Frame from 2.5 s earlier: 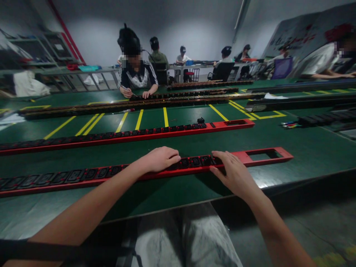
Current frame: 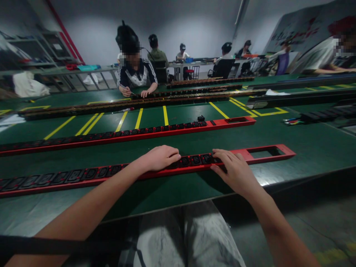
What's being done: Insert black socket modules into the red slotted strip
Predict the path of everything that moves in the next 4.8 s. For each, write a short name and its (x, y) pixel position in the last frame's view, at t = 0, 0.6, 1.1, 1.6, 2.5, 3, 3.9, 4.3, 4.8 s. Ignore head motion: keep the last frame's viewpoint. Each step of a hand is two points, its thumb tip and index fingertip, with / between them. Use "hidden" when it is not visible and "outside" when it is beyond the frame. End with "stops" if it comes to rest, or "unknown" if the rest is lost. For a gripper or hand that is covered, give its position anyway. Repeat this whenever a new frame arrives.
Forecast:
right hand: (213, 165)/(211, 158) (213, 165)/(212, 158) (212, 165)/(211, 157) (212, 164)/(211, 156) (213, 165)/(212, 157) (208, 170)/(203, 156) stops

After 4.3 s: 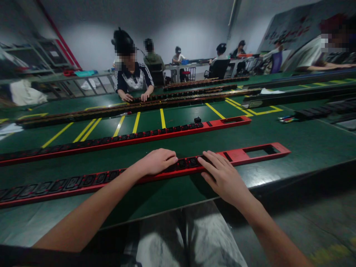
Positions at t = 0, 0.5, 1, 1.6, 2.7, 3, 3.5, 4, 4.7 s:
left hand: (179, 158)/(172, 164) (179, 158)/(171, 164) (179, 158)/(171, 164) (179, 159)/(172, 164) (179, 165)/(175, 168) (179, 164)/(174, 167) (182, 165)/(172, 162) (188, 175)/(177, 163) (193, 171)/(182, 160)

